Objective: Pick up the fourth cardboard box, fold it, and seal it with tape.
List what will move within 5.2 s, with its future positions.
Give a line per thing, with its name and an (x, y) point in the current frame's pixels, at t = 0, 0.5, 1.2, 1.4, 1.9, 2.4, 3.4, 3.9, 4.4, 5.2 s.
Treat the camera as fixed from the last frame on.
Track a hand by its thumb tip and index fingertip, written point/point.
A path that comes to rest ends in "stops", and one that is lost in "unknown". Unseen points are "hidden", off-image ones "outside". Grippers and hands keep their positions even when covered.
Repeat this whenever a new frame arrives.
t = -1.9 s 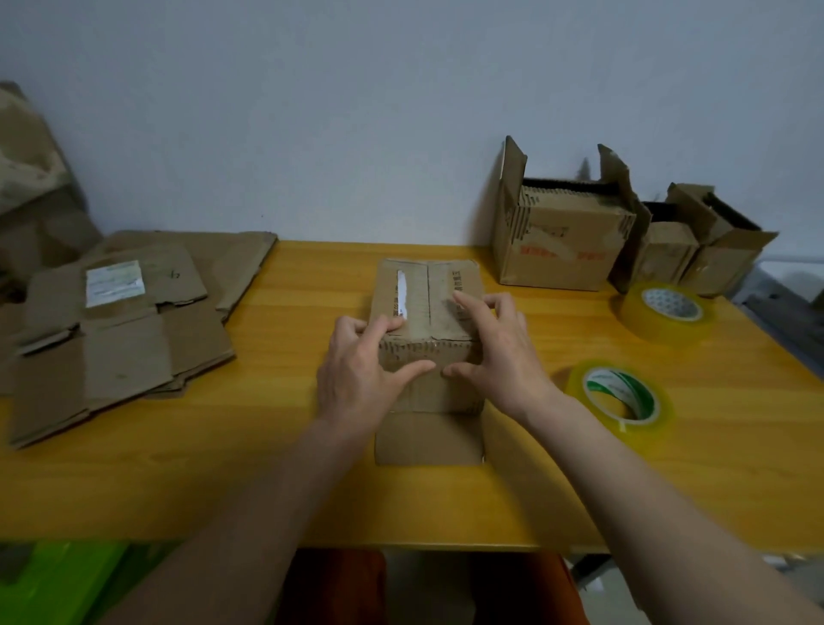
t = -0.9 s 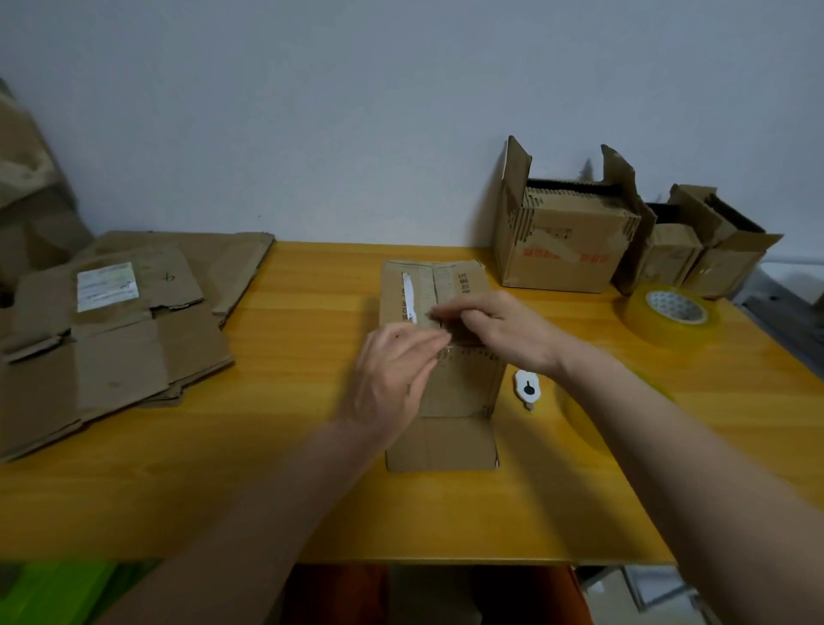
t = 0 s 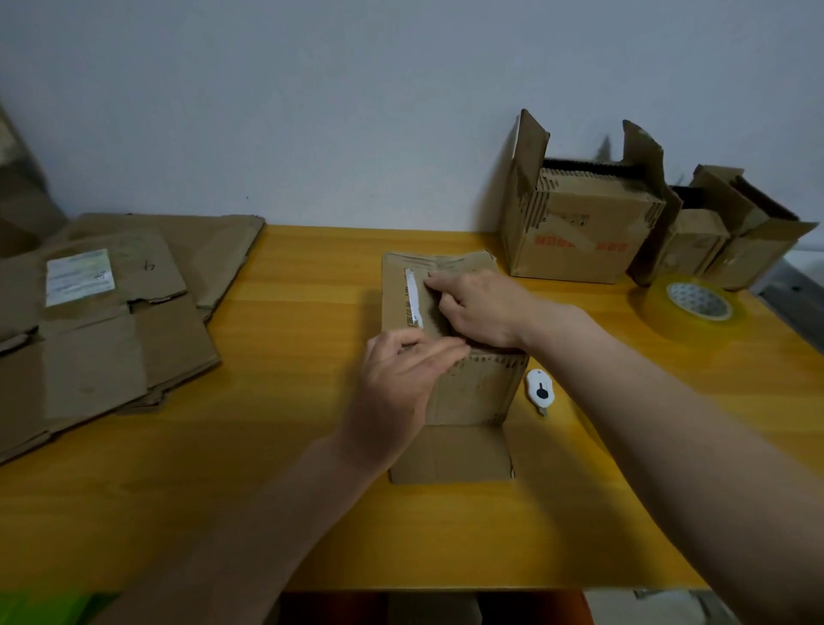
yellowish tape roll with green core: (644, 427) (644, 427) (644, 427) (644, 427) (669, 433) (659, 430) (613, 454) (645, 410) (616, 386) (621, 350)
left hand: (442, 355)/(459, 337) (440, 349)/(464, 340) (455, 354)/(462, 335) (454, 352)/(462, 331) (555, 467)/(560, 451) (602, 476)/(585, 424) (553, 398)/(553, 407) (541, 363)/(538, 387) (437, 357)/(435, 382) (357, 323)/(361, 342)
right hand: (441, 293)/(433, 290) (430, 256)/(422, 263) (449, 286)/(438, 259) (495, 292)/(496, 253) (636, 406)/(627, 384) (692, 462)/(652, 430) (590, 512)/(586, 403) (622, 405)/(613, 381) (615, 389)/(624, 360) (660, 344)/(649, 282)

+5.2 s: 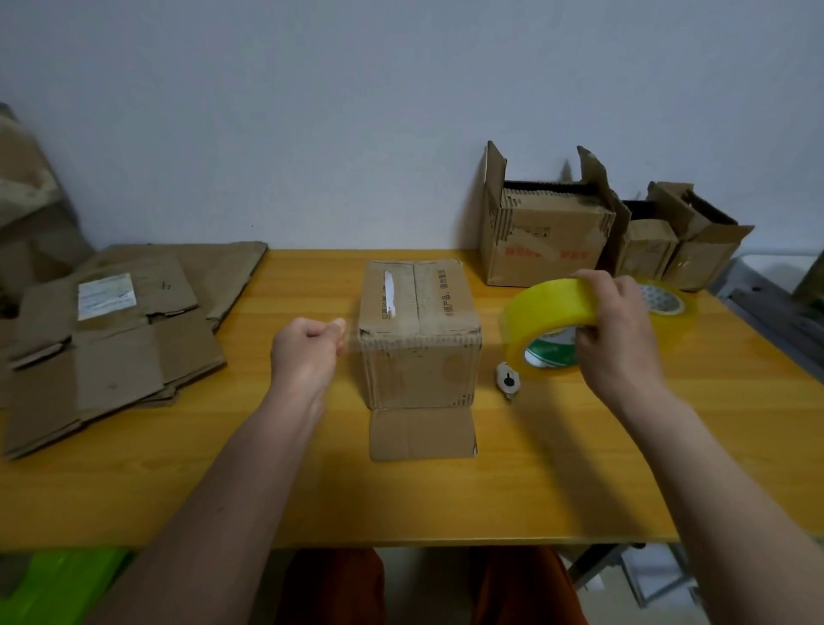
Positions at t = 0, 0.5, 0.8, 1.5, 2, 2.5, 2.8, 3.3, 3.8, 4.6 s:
small cardboard box with torn white label: (418, 341) (418, 341) (417, 338) (388, 344) (381, 326) (411, 321) (426, 320) (439, 315) (429, 310) (429, 310)
yellowish tape roll with green core: (551, 327) (532, 345) (522, 349) (488, 364) (435, 395) (401, 387) (401, 387) (401, 387) (393, 379) (392, 409)
small white box cutter: (507, 379) hidden hidden hidden hidden (502, 375) (520, 396) (428, 296) (401, 303) (403, 294)
left hand: (337, 316)/(340, 331) (341, 335)/(344, 354) (358, 342)/(359, 358) (351, 294)/(348, 328) (397, 315)/(359, 324) (402, 329)/(389, 297) (403, 326)/(407, 282) (407, 334)/(387, 242) (417, 352)/(383, 336) (393, 347)/(392, 353)
right hand: (592, 326)/(578, 274) (564, 337)/(551, 290) (554, 346)/(542, 300) (513, 356)/(501, 306) (431, 395)/(428, 330) (500, 370)/(482, 353) (515, 396)/(499, 384) (428, 292)/(435, 300) (403, 299)/(410, 312) (403, 295)/(413, 300)

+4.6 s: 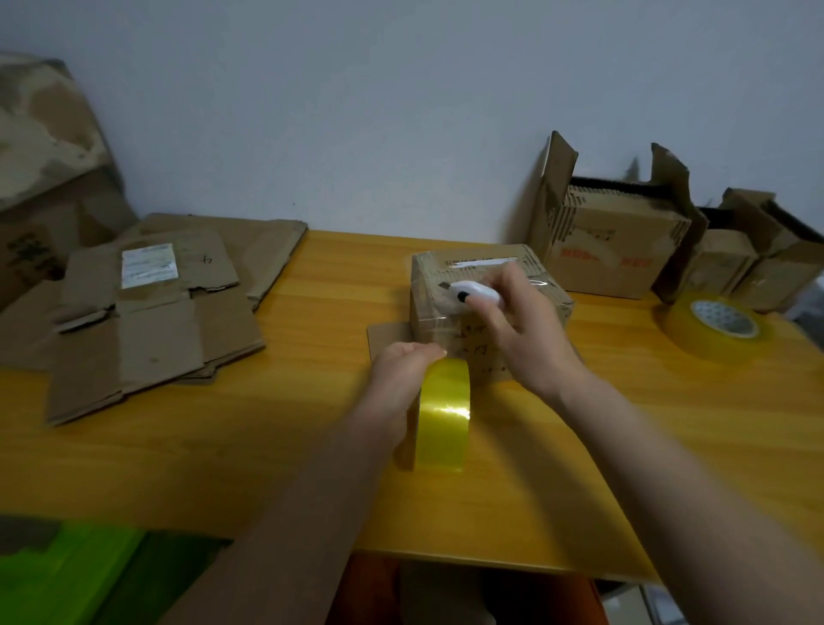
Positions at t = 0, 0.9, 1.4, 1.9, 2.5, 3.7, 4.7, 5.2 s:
small cardboard box with torn white label: (487, 313) (487, 313) (487, 313) (487, 313) (487, 313) (487, 313) (433, 321) (438, 344)
yellowish tape roll with green core: (440, 414) (441, 413) (440, 415) (443, 419) (449, 425) (561, 414) (628, 428) (628, 428)
small white box cutter: (472, 295) (518, 385) (513, 407) stops
left hand: (446, 348)/(444, 354) (444, 350)/(445, 354) (447, 349)/(445, 356) (442, 351)/(435, 360) (421, 355)/(413, 347) (514, 341)/(489, 311) (443, 248)/(415, 290) (408, 310)/(440, 309)
right hand: (469, 295)/(478, 302) (512, 381)/(518, 372) (436, 312)/(430, 276) (461, 314)/(463, 304) (452, 351)/(457, 368) (535, 398)/(559, 338) (491, 267)/(516, 253) (446, 312)/(443, 293)

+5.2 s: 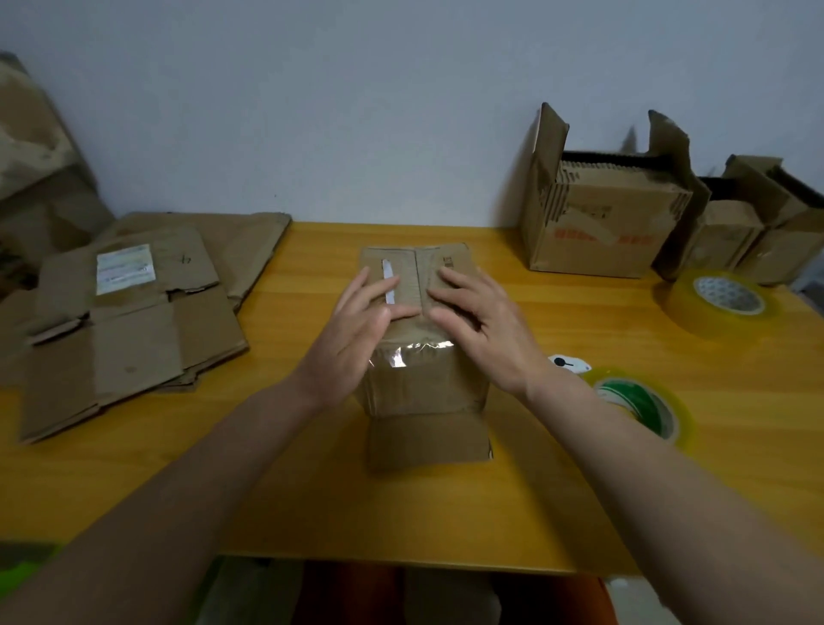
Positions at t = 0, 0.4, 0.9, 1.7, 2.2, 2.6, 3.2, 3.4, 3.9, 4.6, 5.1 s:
small cardboard box with torn white label: (422, 341) (422, 343) (415, 341) (414, 337) (421, 329) (399, 333) (417, 333) (423, 328) (431, 328) (426, 316) (426, 316)
yellowish tape roll with green core: (630, 415) (630, 415) (630, 415) (630, 415) (630, 415) (630, 415) (630, 415) (630, 415) (630, 415) (622, 419) (599, 416)
left hand: (387, 307)/(423, 303) (415, 379)/(403, 308) (359, 342)/(384, 312) (385, 349)/(385, 316) (377, 328)/(386, 310) (462, 311)/(438, 275) (386, 342)/(429, 315) (355, 318)/(391, 297) (430, 336)/(455, 296) (551, 420)/(548, 376) (537, 372)/(537, 382)
right hand: (428, 308)/(427, 285) (436, 363)/(441, 273) (393, 363)/(387, 280) (388, 349)/(404, 283) (463, 319)/(449, 282) (502, 288)/(480, 281) (457, 301)/(450, 298) (459, 318)/(446, 316) (495, 333)/(483, 297) (589, 480)/(613, 440) (595, 474)/(615, 384)

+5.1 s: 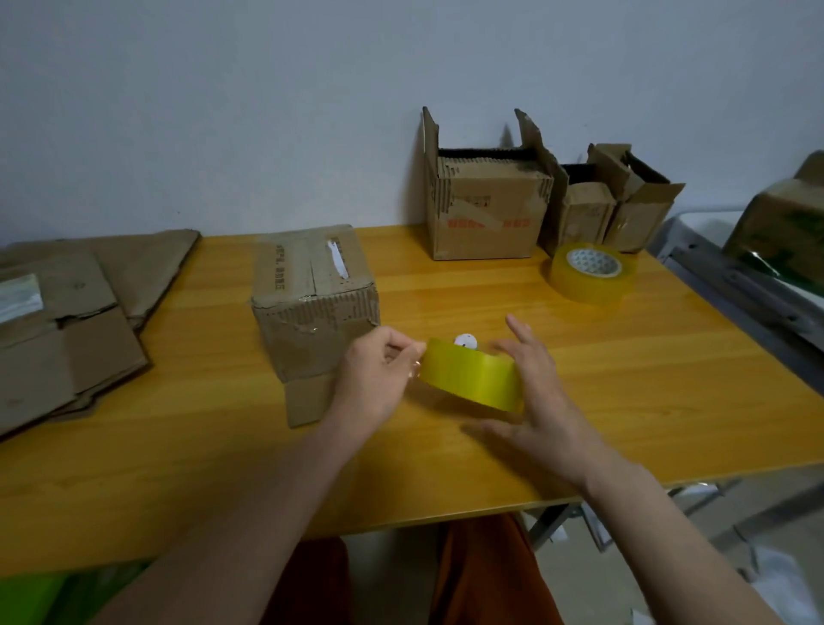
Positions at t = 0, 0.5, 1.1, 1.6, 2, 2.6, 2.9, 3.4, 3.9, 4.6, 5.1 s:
small cardboard box with torn white label: (318, 309) (318, 309) (318, 309) (318, 309) (318, 309) (296, 307) (286, 313) (342, 297) (354, 292) (361, 277) (361, 277)
yellowish tape roll with green core: (472, 375) (453, 323) (432, 317) (436, 276) (414, 299) (405, 313) (376, 346) (342, 375) stops
small white box cutter: (466, 343) (466, 343) (466, 343) (466, 343) (466, 343) (466, 343) (466, 343) (466, 343) (454, 350) (339, 272) (333, 271)
left hand: (418, 344)/(415, 352) (301, 343)/(308, 347) (235, 325)/(232, 345) (233, 278)/(238, 301) (246, 302)/(255, 321) (216, 318)/(228, 279) (280, 271)/(238, 286) (339, 312)/(302, 258) (346, 314)/(320, 253) (347, 300)/(286, 247) (360, 347)/(362, 356)
right hand: (474, 426)/(481, 345) (480, 338)/(487, 279) (475, 317)/(455, 257) (479, 269)/(440, 215) (452, 292)/(417, 245) (433, 307)/(407, 256) (395, 341)/(370, 283) (341, 364)/(338, 323) (460, 350)/(438, 339) (336, 280)/(348, 288) (332, 276)/(343, 283)

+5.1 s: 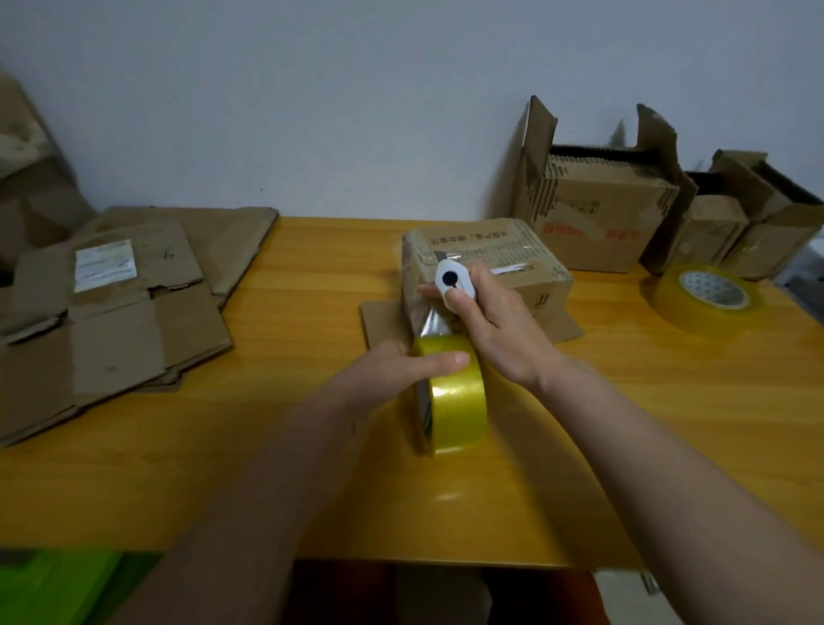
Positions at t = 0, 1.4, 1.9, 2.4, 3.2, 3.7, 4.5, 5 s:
small cardboard box with torn white label: (484, 282) (484, 282) (484, 282) (484, 282) (484, 282) (484, 282) (482, 301) (460, 323)
yellowish tape roll with green core: (449, 393) (448, 397) (450, 402) (447, 414) (456, 434) (456, 437) (631, 435) (639, 420)
small white box cutter: (453, 281) (516, 369) stops
left hand: (469, 367)/(457, 370) (436, 339)/(434, 339) (441, 339)/(439, 341) (443, 341)/(444, 347) (425, 352)/(432, 347) (437, 355)/(437, 351) (471, 249)/(452, 221) (445, 260)/(424, 281)
right hand: (446, 284)/(450, 291) (522, 370)/(525, 380) (427, 301)/(415, 275) (450, 287)/(446, 265) (458, 352)/(461, 365) (458, 362)/(459, 358) (579, 436)/(579, 367) (511, 260)/(505, 261)

